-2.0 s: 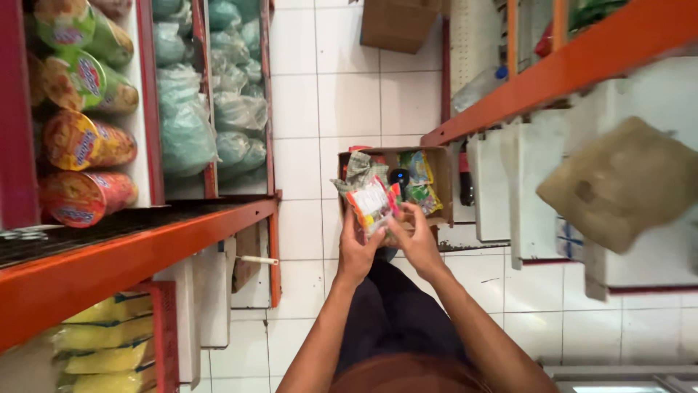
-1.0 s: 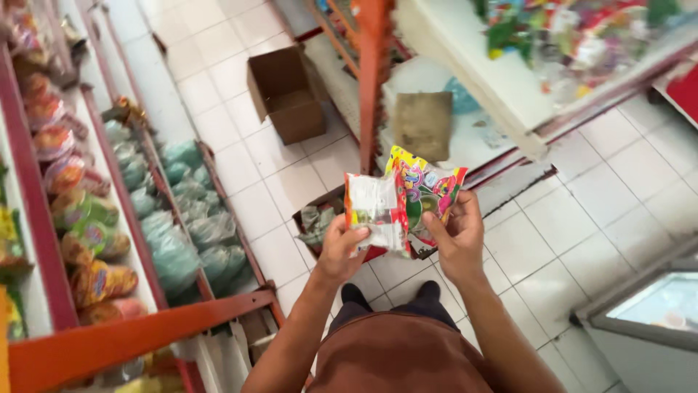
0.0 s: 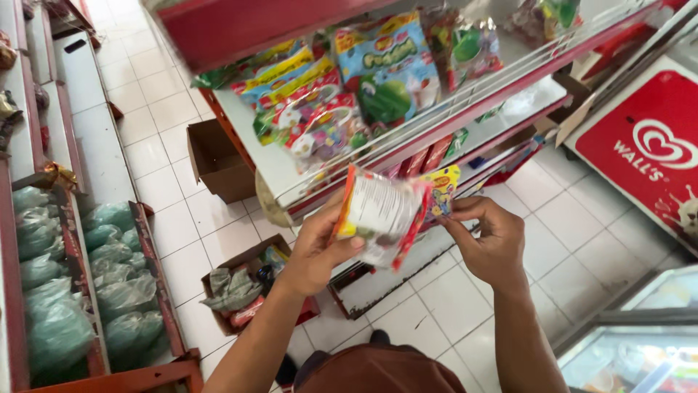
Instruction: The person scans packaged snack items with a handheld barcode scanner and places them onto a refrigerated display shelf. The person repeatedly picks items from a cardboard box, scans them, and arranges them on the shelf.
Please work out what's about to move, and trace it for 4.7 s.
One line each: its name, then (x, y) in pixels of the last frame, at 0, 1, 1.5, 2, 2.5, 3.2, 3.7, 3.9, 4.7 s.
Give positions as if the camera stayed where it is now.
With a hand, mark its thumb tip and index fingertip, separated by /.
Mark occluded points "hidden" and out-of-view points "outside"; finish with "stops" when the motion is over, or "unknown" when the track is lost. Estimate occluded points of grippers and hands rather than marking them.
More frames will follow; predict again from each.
red and white jelly snack bag: (382, 216) (538, 52) (548, 43) (554, 30) outside outside outside outside hidden
yellow and green jelly snack bag: (438, 194) outside outside outside outside outside outside outside hidden
left hand: (356, 245)/(370, 208) (470, 127)/(466, 103) (476, 125)/(470, 101) (478, 114)/(494, 62) (492, 81)/(510, 50) (489, 108)/(488, 61) (493, 108)/(500, 64) (483, 134)/(488, 95) (242, 297)/(247, 294)
right hand: (443, 220)/(455, 214) (511, 50)/(525, 36) (496, 66)/(493, 55) (551, 47)/(533, 41) (529, 71)/(553, 33) (508, 59)/(512, 55) (499, 81)/(500, 72) (507, 105)/(497, 91) (289, 277)/(288, 276)

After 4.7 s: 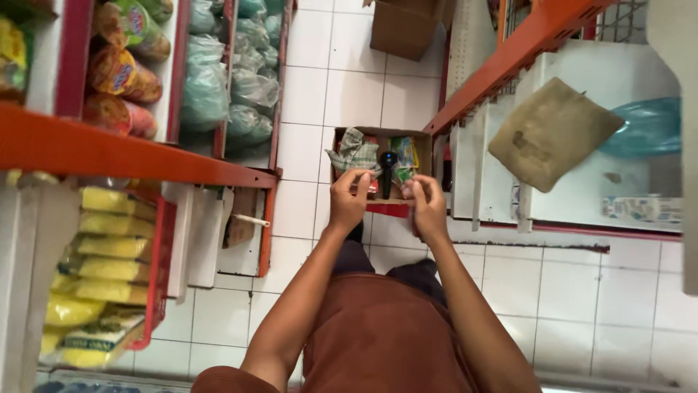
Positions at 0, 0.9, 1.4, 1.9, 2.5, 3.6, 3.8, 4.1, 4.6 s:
yellow and green jelly snack bag: (404, 175) (404, 175) (391, 173) (366, 162) (323, 155) (345, 151) (361, 148) (318, 158) (330, 156)
checked cloth: (353, 154) (353, 154) (353, 154) (353, 154) (354, 142) (402, 172) (383, 172) (360, 202) (336, 166)
left hand: (368, 175)/(372, 174) (370, 183)/(370, 172) (372, 183)/(370, 173) (356, 170)/(355, 151) (322, 159)/(320, 157) (331, 156)/(345, 153) (341, 152)/(355, 151) (304, 166)/(313, 164) (322, 161)/(327, 162)
right hand: (417, 181)/(413, 176) (392, 176)/(400, 172) (399, 170)/(395, 175) (381, 160)/(371, 164) (359, 160)/(364, 158) (403, 156)/(410, 146) (373, 158)/(378, 141) (359, 176)/(365, 167) (355, 161)/(351, 161)

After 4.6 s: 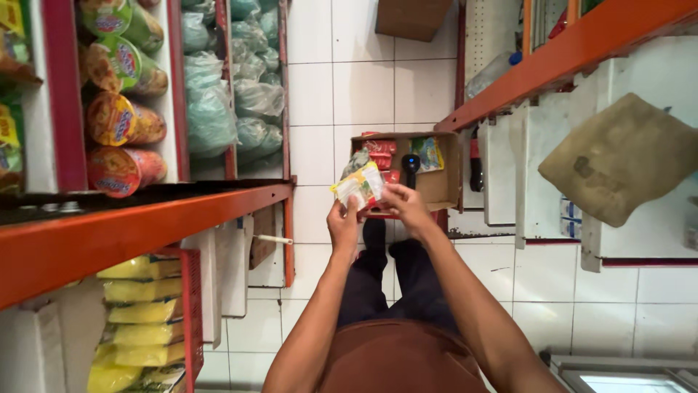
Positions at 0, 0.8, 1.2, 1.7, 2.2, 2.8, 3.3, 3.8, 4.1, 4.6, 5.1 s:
yellow and green jelly snack bag: (359, 187) (376, 176) (377, 177) (376, 176) (384, 196) (401, 197) (412, 196) (413, 198) (412, 196) (410, 194) (424, 210)
black handheld barcode scanner: (410, 168) (410, 168) (405, 159) (415, 158) (446, 199) (486, 236) (474, 266) (473, 269) (472, 268) (476, 262) (500, 228)
left hand: (352, 197)/(357, 195) (386, 179)/(378, 174) (387, 178)/(382, 176) (383, 178)/(380, 175) (396, 208)/(389, 194) (420, 219)/(419, 203) (430, 224)/(427, 200) (432, 227)/(425, 200) (433, 225)/(425, 199) (430, 223)/(425, 201) (441, 233)/(438, 206)
right hand: (390, 188)/(383, 186) (400, 181)/(404, 169) (399, 179)/(401, 173) (409, 174)/(416, 167) (419, 216)/(426, 208) (454, 244)/(455, 238) (448, 276)/(452, 274) (447, 279)/(452, 276) (447, 278)/(452, 275) (448, 273)/(453, 264) (457, 233)/(472, 217)

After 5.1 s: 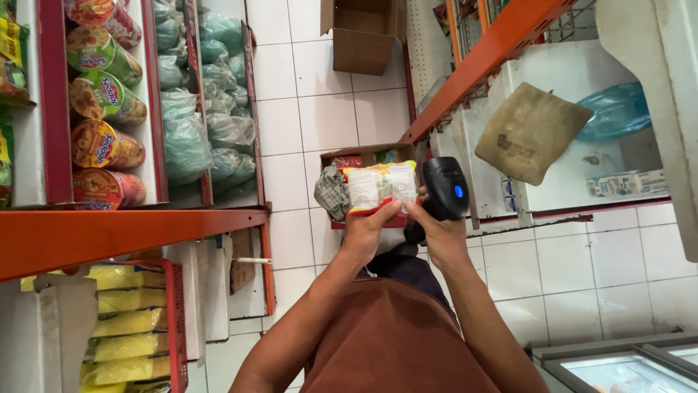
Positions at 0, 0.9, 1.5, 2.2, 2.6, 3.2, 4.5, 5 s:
yellow and green jelly snack bag: (381, 188) (372, 178) (372, 179) (373, 179) (375, 179) (481, 221) outside outside
black handheld barcode scanner: (444, 191) (427, 231) (427, 232) (428, 232) (427, 232) (546, 254) outside outside
left hand: (396, 204)/(392, 183) (393, 202)/(385, 181) (394, 203)/(386, 183) (394, 202)/(386, 181) (396, 203)/(389, 185) (454, 223)/(489, 205) outside outside
right hand: (411, 205)/(423, 191) (409, 249)/(413, 252) (409, 249)/(414, 255) (408, 250)/(414, 256) (410, 250)/(414, 255) (461, 249)/(501, 225) outside outside

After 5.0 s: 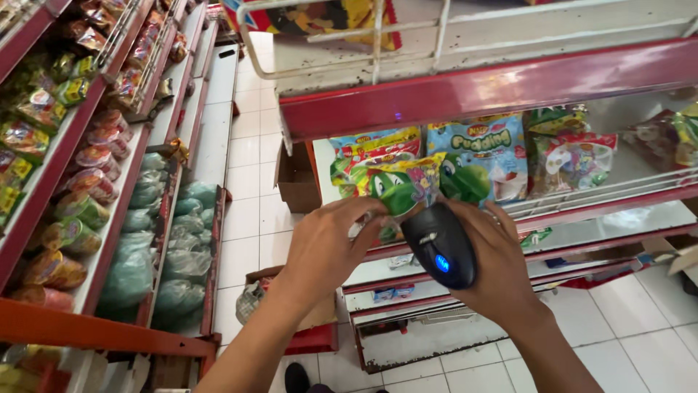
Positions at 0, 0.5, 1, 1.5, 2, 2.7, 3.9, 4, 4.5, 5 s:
blue pudding pouch: hidden hidden hidden (334, 303) (334, 303) (334, 303) (280, 291) (285, 290) (277, 315) (274, 312)
black handheld barcode scanner: (440, 246) (442, 242) (462, 267) (324, 298) (344, 329) (346, 318) (308, 291) (312, 289) (275, 291) (288, 296)
left hand: (382, 221)/(382, 211) (380, 233)/(378, 215) (364, 247)/(363, 228) (296, 299)/(298, 299) (303, 340)/(304, 330) (313, 345)/(313, 331) (276, 296)/(280, 288) (262, 291)/(278, 288) (277, 295)/(282, 312) (270, 295)/(274, 307)
right hand: (442, 265)/(444, 213) (438, 272)/(440, 217) (412, 265)/(422, 232) (313, 310)/(318, 298) (337, 333)/(340, 337) (341, 317)/(344, 321) (294, 306)/(306, 298) (298, 303)/(309, 296) (273, 311)/(291, 282) (288, 319)/(296, 303)

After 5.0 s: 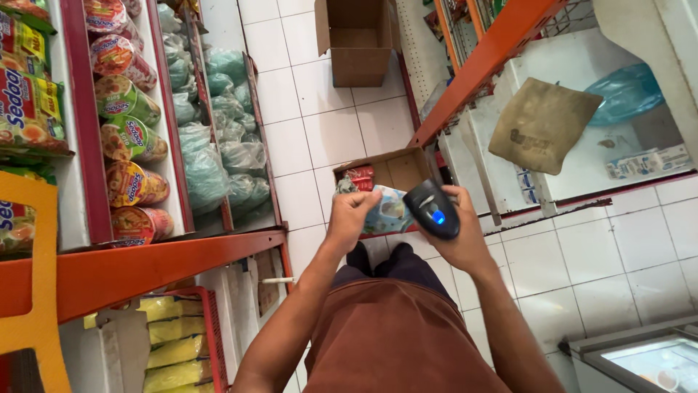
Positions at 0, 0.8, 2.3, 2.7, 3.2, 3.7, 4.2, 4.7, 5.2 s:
blue pudding pouch: (387, 212) (395, 213) (335, 221) (336, 219) (345, 202) (357, 203) (462, 223) (680, 308) outside
black handheld barcode scanner: (432, 210) (428, 230) (378, 168) stops
checked cloth: (344, 188) (344, 188) (350, 187) (354, 191) (366, 183) (372, 191) (476, 298) outside outside
left hand: (379, 192)/(384, 205) (386, 199)/(379, 218) (316, 220)/(324, 217) (317, 218)/(325, 215) (336, 195)/(347, 191) (349, 172)/(358, 166) (448, 202)/(438, 193) outside outside
right hand: (420, 228)/(427, 208) (433, 247)/(430, 230) (352, 210)/(349, 202) (360, 199)/(363, 189) (370, 210)/(367, 188) (389, 225)/(387, 199) (489, 260)/(500, 217) outside outside

